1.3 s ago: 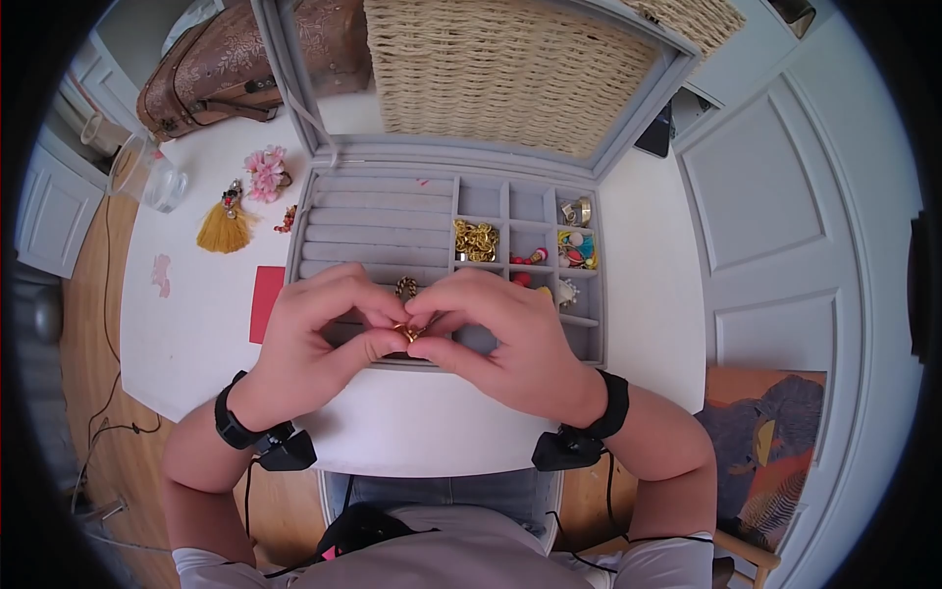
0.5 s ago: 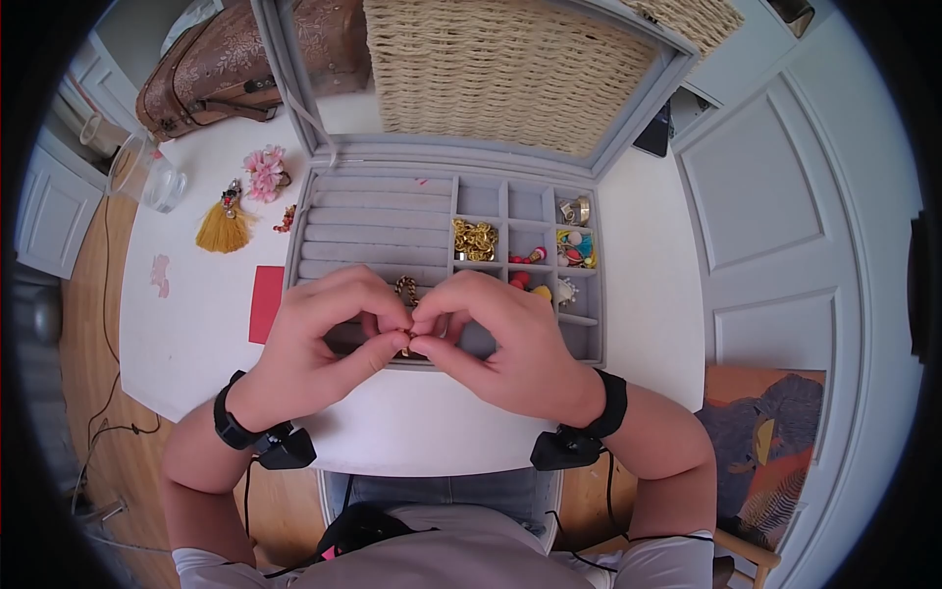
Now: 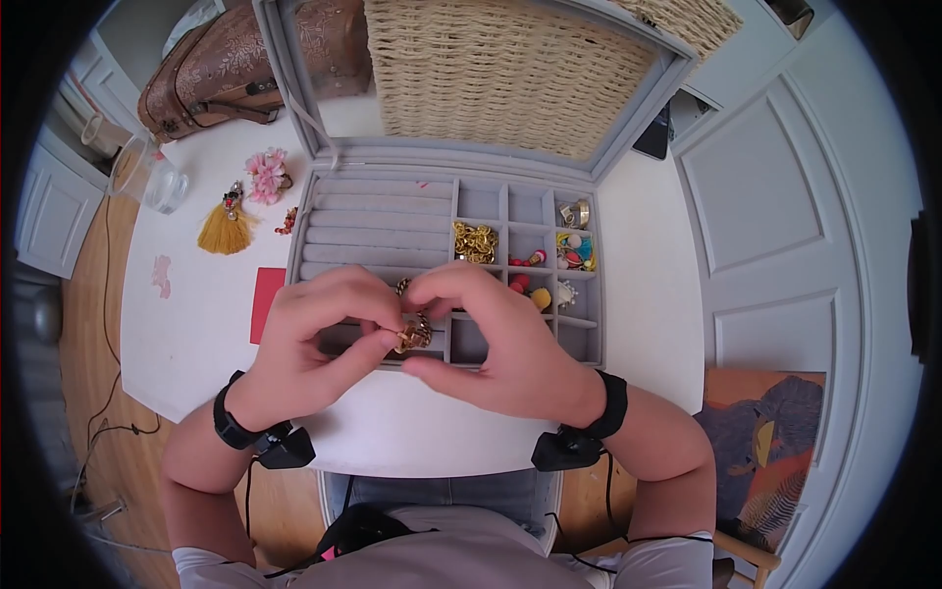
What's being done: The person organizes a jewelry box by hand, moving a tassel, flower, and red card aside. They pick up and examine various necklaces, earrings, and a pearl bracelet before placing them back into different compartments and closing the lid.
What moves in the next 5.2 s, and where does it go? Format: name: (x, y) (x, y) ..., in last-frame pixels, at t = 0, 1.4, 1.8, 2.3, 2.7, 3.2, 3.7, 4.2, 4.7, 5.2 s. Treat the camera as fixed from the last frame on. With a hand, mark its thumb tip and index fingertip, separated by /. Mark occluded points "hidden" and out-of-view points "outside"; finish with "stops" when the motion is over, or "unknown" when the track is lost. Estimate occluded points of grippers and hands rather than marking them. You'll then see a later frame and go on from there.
gold multi-strand chain with ring clasp: (412, 330) (301, 299) (174, 194) (207, 192) (215, 240) (227, 288) (230, 261) (233, 235) (235, 250) (237, 266)
left hand: (391, 338)/(395, 327) (275, 245)/(276, 240) (139, 171)/(149, 162) (188, 170)/(197, 158) (204, 167)/(212, 164) (244, 289)/(241, 290) (260, 260)/(258, 257) (247, 227)/(241, 220) (257, 244)/(247, 237) (237, 208)/(230, 207)
right hand: (415, 360)/(419, 306) (417, 376)/(384, 318) (424, 359)/(391, 324) (422, 360)/(401, 326) (425, 359)/(399, 329) (423, 354)/(404, 333) (421, 352)/(412, 335) stops

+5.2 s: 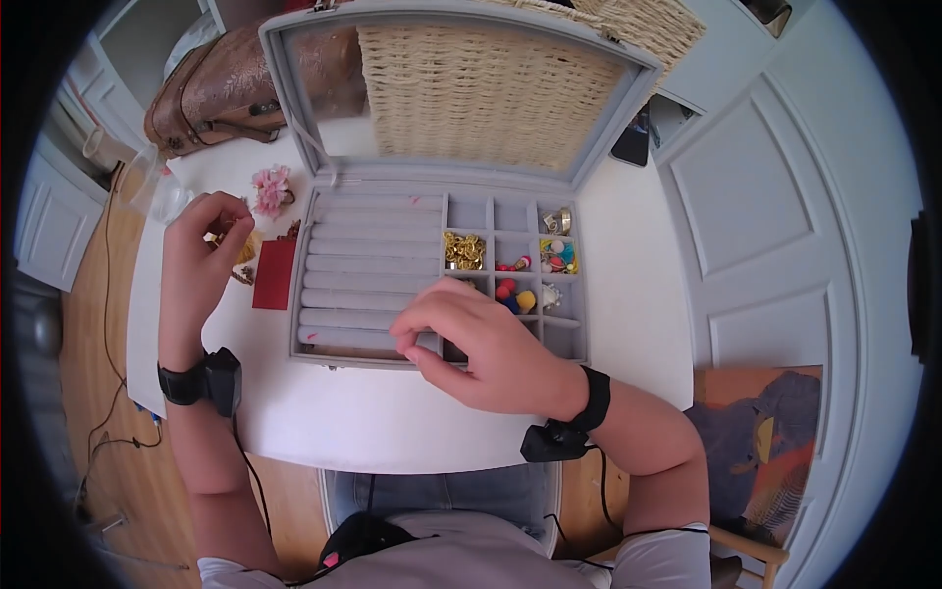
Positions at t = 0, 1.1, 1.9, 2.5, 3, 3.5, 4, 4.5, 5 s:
left hand: (244, 220)/(238, 220) (247, 252)/(251, 244) (256, 244)/(262, 236) (289, 235)/(295, 221) (305, 251)/(307, 240) (307, 252)/(309, 241) (309, 257)/(310, 242) stops
right hand: (415, 351)/(408, 337) (415, 351)/(407, 337) (418, 359)/(410, 347) (568, 217)/(567, 208) (577, 226)/(563, 212) (575, 235)/(553, 217) (573, 231)/(555, 215) (564, 222)/(561, 215) (569, 226)/(567, 216)

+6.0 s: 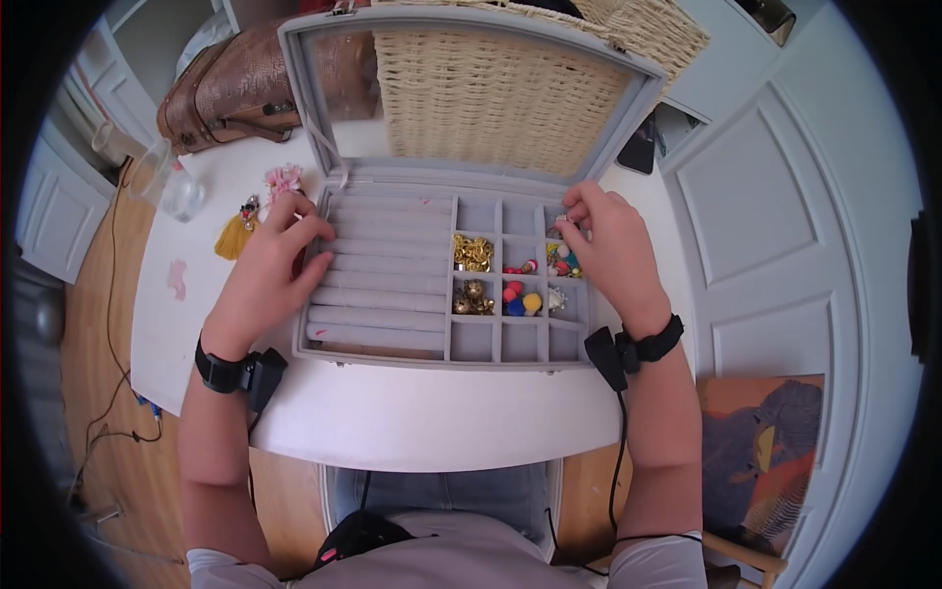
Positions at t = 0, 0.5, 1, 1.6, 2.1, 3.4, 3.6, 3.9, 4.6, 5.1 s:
gold and silver watch-style bracelet: (561, 224) (564, 205) (424, 343) (272, 195) (207, 214) (220, 240) (222, 244) (219, 251) (209, 271) (209, 271)
left hand: (320, 260)/(326, 240) (321, 257)/(324, 238) (404, 375)/(413, 342) (240, 187)/(253, 184) (169, 176)/(184, 167) (225, 230)/(222, 231) (235, 243)/(228, 245) (236, 217)/(225, 223) (305, 235)/(297, 234) (307, 238)/(301, 236)
right hand: (563, 225)/(573, 208) (561, 212)/(572, 190) (433, 345)/(422, 329) (535, 229)/(530, 213) (537, 224)/(535, 218) (542, 226)/(540, 216) (514, 262)/(497, 238) (479, 304)/(471, 266) (489, 284)/(489, 261) (495, 279)/(486, 262)

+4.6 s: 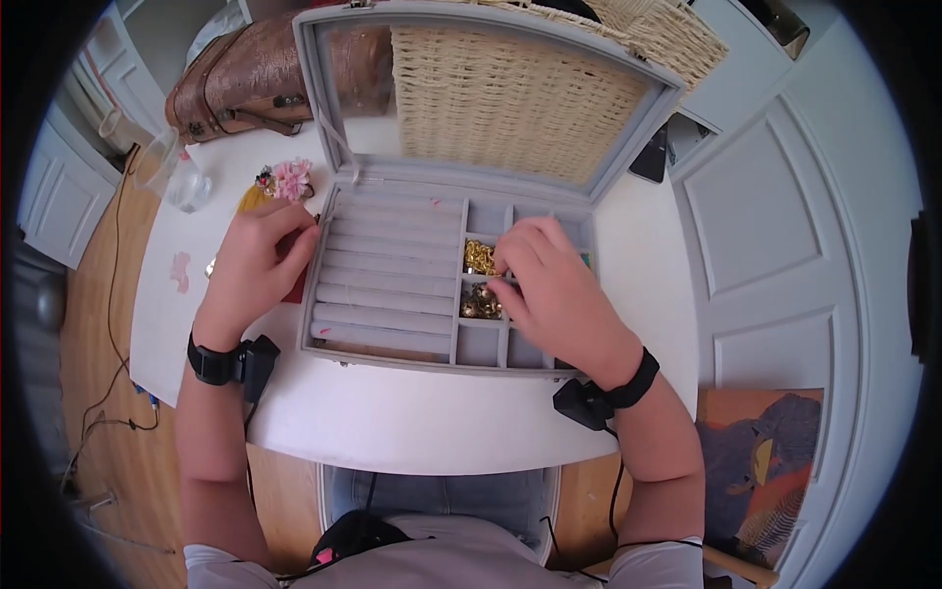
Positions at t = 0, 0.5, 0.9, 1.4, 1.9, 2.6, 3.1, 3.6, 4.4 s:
right hand: (497, 288)/(499, 265) (504, 283)/(495, 266) (499, 286)/(503, 272) (501, 283)/(501, 259) (503, 283)/(501, 270) (516, 278)/(505, 266) stops

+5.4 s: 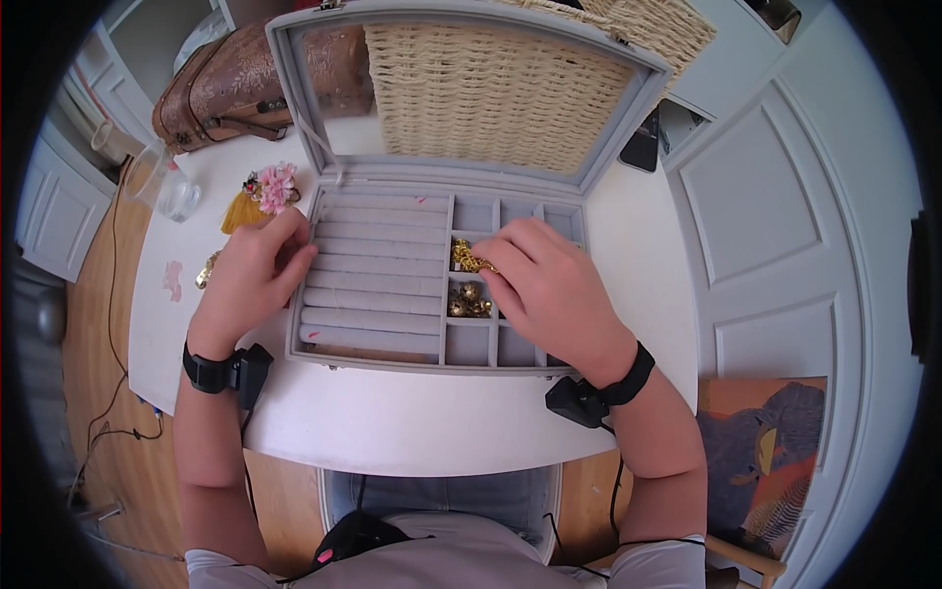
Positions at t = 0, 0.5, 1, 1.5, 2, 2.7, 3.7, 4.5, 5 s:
chunky yellow-gold chain necklace: (469, 258) (468, 257) (467, 256) (471, 259) (467, 257) (473, 256) (481, 256) (486, 266) (499, 272)
right hand: (495, 275)/(493, 261) (501, 270)/(490, 256) (504, 273)/(490, 262) (505, 269)/(497, 253) (505, 270)/(484, 253) (502, 257)/(497, 243) (520, 249)/(498, 238) (501, 276)/(498, 258) (517, 279)/(518, 265)

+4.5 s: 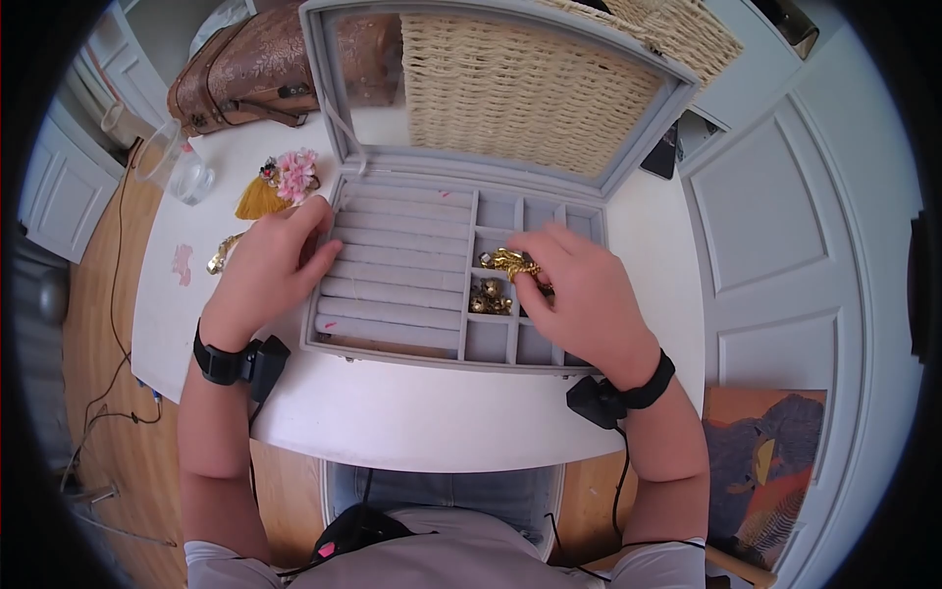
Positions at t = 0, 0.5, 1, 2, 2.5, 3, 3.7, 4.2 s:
chunky yellow-gold chain necklace: (511, 264) (523, 269) (554, 230) (404, 337) (310, 305) (253, 282) (264, 318) (264, 318)
left hand: (332, 247)/(315, 234) (329, 248)/(316, 233) (325, 237)/(313, 233) (387, 265)/(440, 321) (207, 170)/(217, 182) (251, 297)/(251, 288) (319, 528)/(328, 512) outside
right hand: (524, 274)/(522, 256) (539, 278)/(540, 264) (567, 238)/(562, 211) (472, 349)/(428, 341) (543, 242)/(533, 236) (533, 247)/(524, 241) (512, 302)/(484, 290) (511, 301)/(494, 289)

